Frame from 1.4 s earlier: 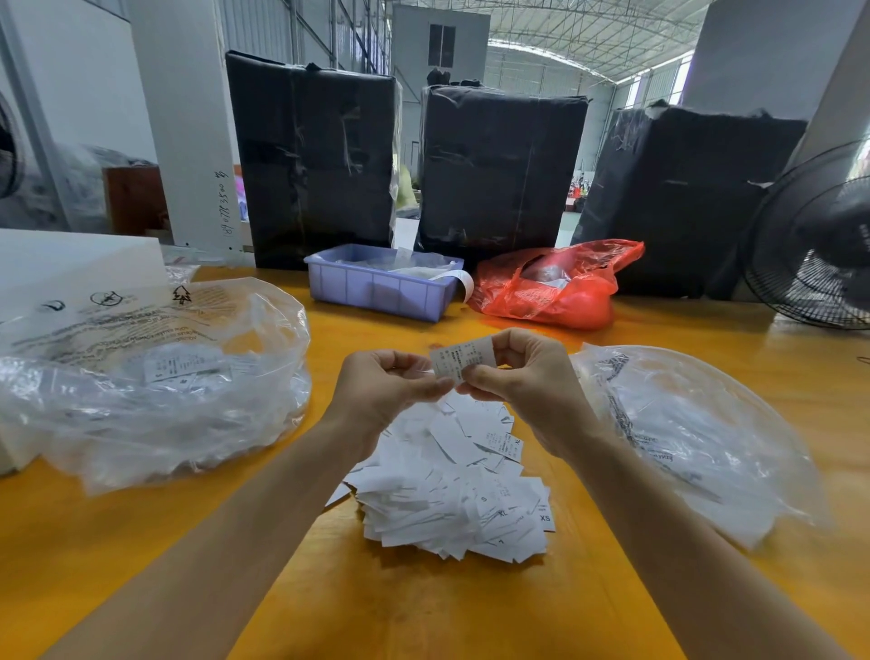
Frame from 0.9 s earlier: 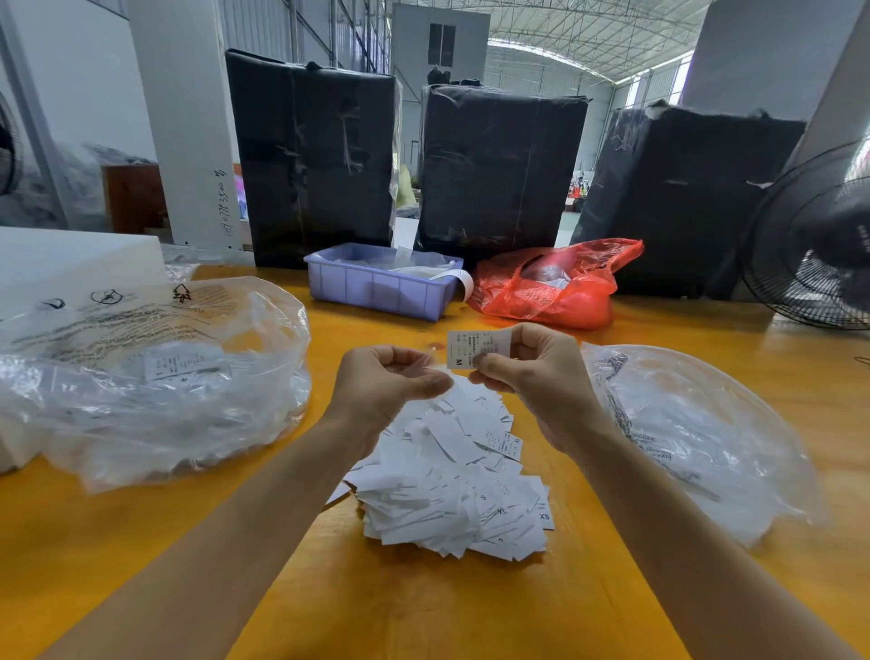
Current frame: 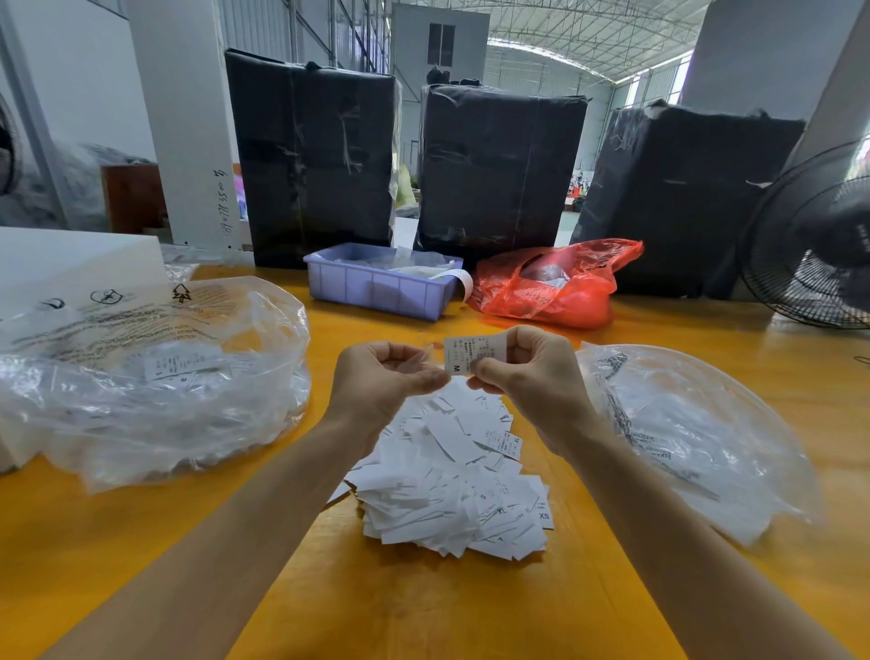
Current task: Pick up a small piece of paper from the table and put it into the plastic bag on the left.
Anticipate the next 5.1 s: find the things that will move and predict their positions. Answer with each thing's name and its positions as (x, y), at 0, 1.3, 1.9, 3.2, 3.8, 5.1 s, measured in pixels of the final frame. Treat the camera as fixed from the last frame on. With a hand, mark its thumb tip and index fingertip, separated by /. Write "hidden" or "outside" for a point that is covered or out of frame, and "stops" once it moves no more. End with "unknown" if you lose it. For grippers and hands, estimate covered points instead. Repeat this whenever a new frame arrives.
small white printed paper label: (474, 354) (477, 344) (479, 344) (439, 388) (438, 395) hidden
small clear plastic pouch: (430, 359) (435, 359) (436, 359) (439, 384) (439, 388) hidden
left hand: (450, 376)/(426, 357) (454, 371)/(441, 362) (454, 367)/(442, 360) (446, 359)/(437, 363) (447, 377)/(437, 382) (289, 282)/(260, 268)
right hand: (471, 363)/(478, 354) (479, 350)/(485, 349) (480, 345)/(487, 346) (461, 370)/(458, 348) (456, 375)/(461, 364) (626, 349)/(639, 352)

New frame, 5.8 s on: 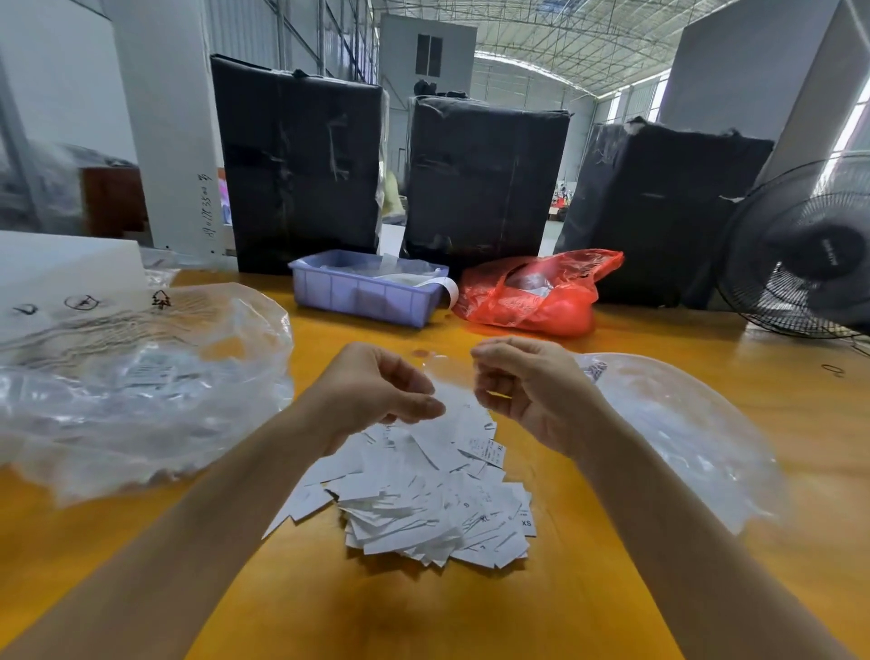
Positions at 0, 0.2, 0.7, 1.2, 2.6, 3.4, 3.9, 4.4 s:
small white printed paper label: (483, 450) (483, 450) (483, 450) (485, 460) (471, 373) (440, 393) (417, 388) (426, 396)
small clear plastic pouch: (453, 370) (435, 392) (395, 349) (405, 380) (430, 380) (438, 390) (418, 384) (427, 391)
left hand: (446, 415)/(430, 397) (445, 437)/(436, 413) (406, 359)/(398, 356) (420, 376)/(413, 384) (444, 386)/(427, 371) (441, 371)/(434, 369) (423, 347)/(422, 354) (425, 358)/(414, 375)
right hand: (463, 346)/(470, 354) (434, 387)/(431, 378) (470, 399)/(465, 391) (462, 461)/(477, 436) (450, 366)/(467, 365) (408, 410)/(417, 352) (430, 372)/(426, 355) (442, 368)/(442, 364)

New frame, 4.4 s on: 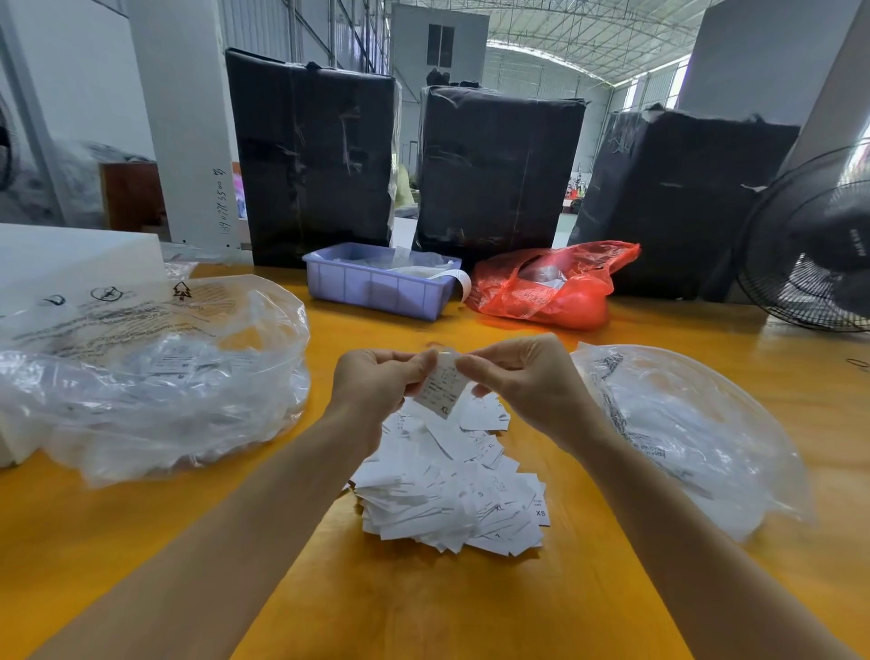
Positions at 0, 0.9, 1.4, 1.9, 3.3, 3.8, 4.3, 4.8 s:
small white printed paper label: (442, 385) (310, 326) hidden hidden hidden hidden hidden hidden
small white printed paper label: hidden hidden hidden hidden hidden hidden (477, 357) (485, 429)
small clear plastic pouch: (442, 381) (315, 328) hidden hidden hidden hidden hidden hidden
small clear plastic pouch: hidden hidden hidden hidden (435, 376) (418, 376) (427, 374) (416, 367)
left hand: (439, 348)/(429, 365) (302, 319)/(299, 325) (175, 337)/(155, 343) (302, 296)/(277, 281) (415, 389)/(425, 378) (426, 380)/(416, 385) (434, 366)/(431, 373) (421, 358)/(418, 368)
right hand: (457, 358)/(457, 355) (609, 352)/(605, 348) (641, 413)/(650, 422) (631, 410)/(655, 409) (510, 391)/(492, 381) (462, 422)/(482, 430) (490, 372)/(487, 369) (494, 450)/(507, 434)

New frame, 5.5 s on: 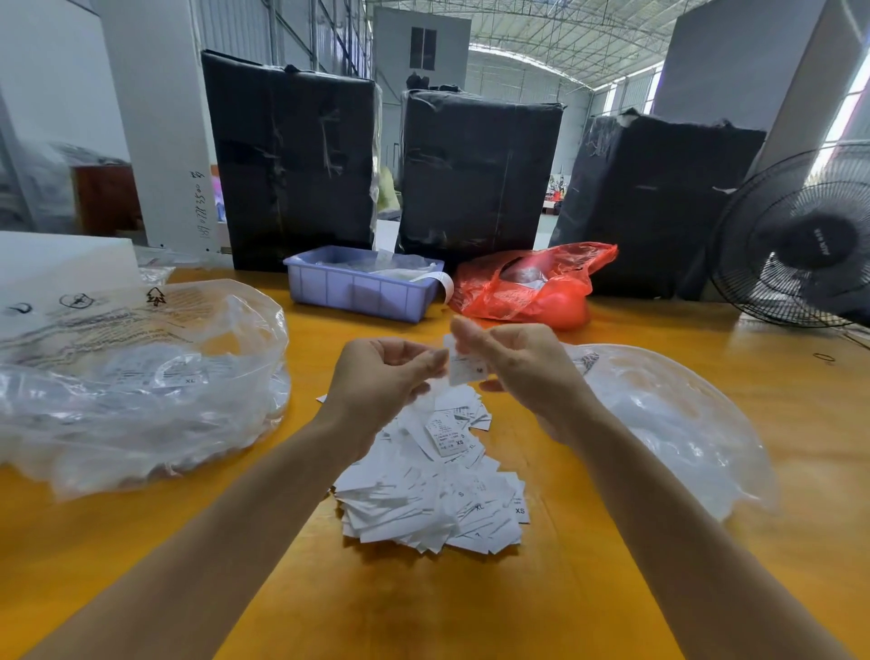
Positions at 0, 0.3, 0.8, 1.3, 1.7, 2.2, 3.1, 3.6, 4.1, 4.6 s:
small white printed paper label: (465, 359) (460, 380) (484, 338) (468, 357) (465, 364) (472, 352) (449, 382) (434, 369) (433, 370) (436, 377)
small clear plastic pouch: (438, 361) (431, 363) (431, 378) (428, 372) (426, 371) (419, 371) (429, 380) (431, 369) (433, 367) (436, 375)
left hand: (448, 348)/(444, 357) (439, 338)/(443, 362) (440, 370)/(436, 373) (440, 367)/(434, 370) (435, 364)/(431, 371) (438, 361)/(438, 377) (445, 372)/(442, 378) (440, 358)/(430, 362) (442, 360)/(431, 370) (431, 359)/(423, 374)
right hand: (447, 328)/(453, 361) (439, 363)/(443, 368) (465, 345)/(468, 330) (452, 361)/(462, 359) (450, 368)/(460, 365) (455, 355)/(466, 352) (442, 389)/(443, 350) (448, 365)/(440, 355) (429, 387)/(420, 377) (436, 386)/(435, 343)

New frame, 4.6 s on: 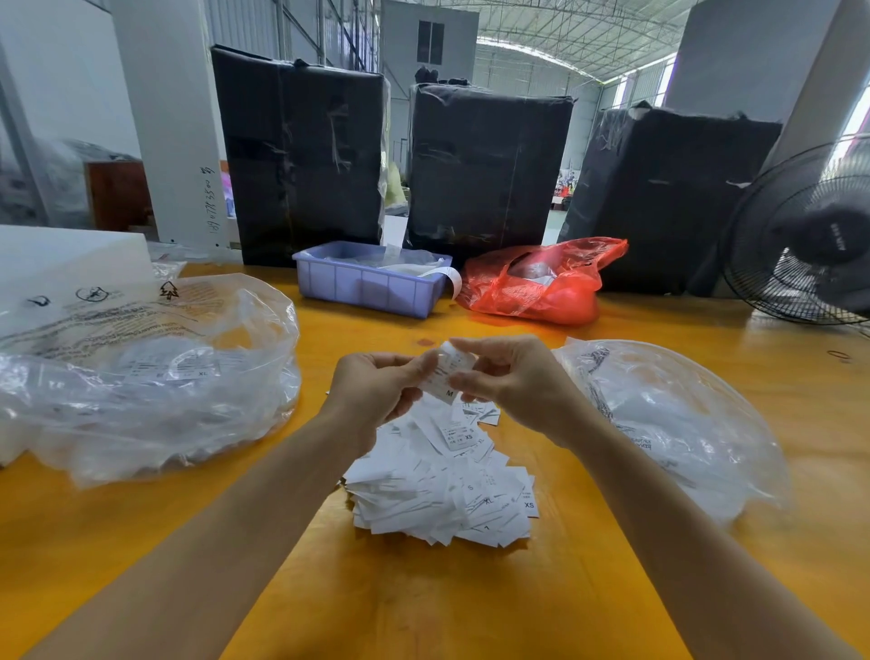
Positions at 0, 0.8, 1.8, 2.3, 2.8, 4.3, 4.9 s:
small white printed paper label: (455, 430) (455, 430) (455, 430) (455, 430) (455, 430) (496, 330) (471, 337)
small white printed paper label: (446, 372) (453, 377) (340, 331) hidden hidden hidden hidden
small clear plastic pouch: (446, 369) (451, 374) (341, 329) hidden hidden hidden hidden
small clear plastic pouch: hidden hidden hidden hidden (624, 345) (431, 366) (433, 362)
left hand: (441, 353)/(433, 368) (461, 361)/(456, 376) (332, 323)/(325, 325) (167, 345)/(140, 340) (326, 292)/(300, 262) (442, 373)/(427, 354) (450, 376)/(439, 360)
right hand: (446, 380)/(445, 338) (467, 346)/(459, 341) (649, 374)/(638, 376) (642, 398)/(645, 413) (620, 347)/(626, 352) (481, 340)/(487, 333) (452, 340)/(464, 340)

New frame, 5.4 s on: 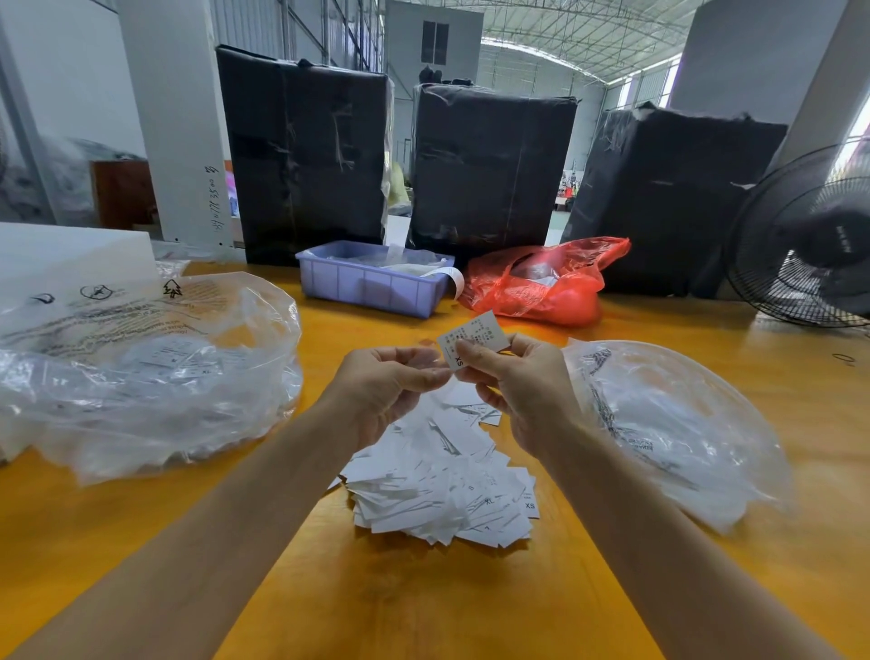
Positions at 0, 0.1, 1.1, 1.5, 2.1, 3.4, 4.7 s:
small white printed paper label: (472, 340) (469, 342) (474, 337) (477, 333) (483, 332) (466, 363) (437, 391)
small clear plastic pouch: (434, 359) (432, 358) (433, 354) (433, 352) (437, 357) (441, 366) (437, 386)
left hand: (451, 379)/(439, 360) (449, 376)/(437, 359) (449, 361)/(438, 354) (445, 352)/(439, 353) (442, 348)/(441, 352) (441, 346)/(437, 350) (436, 356)/(429, 363)
right hand: (454, 341)/(466, 341) (449, 347)/(464, 344) (452, 340)/(469, 338) (458, 336)/(471, 334) (461, 338)/(476, 334) (443, 374)/(448, 369) (451, 374)/(446, 356)

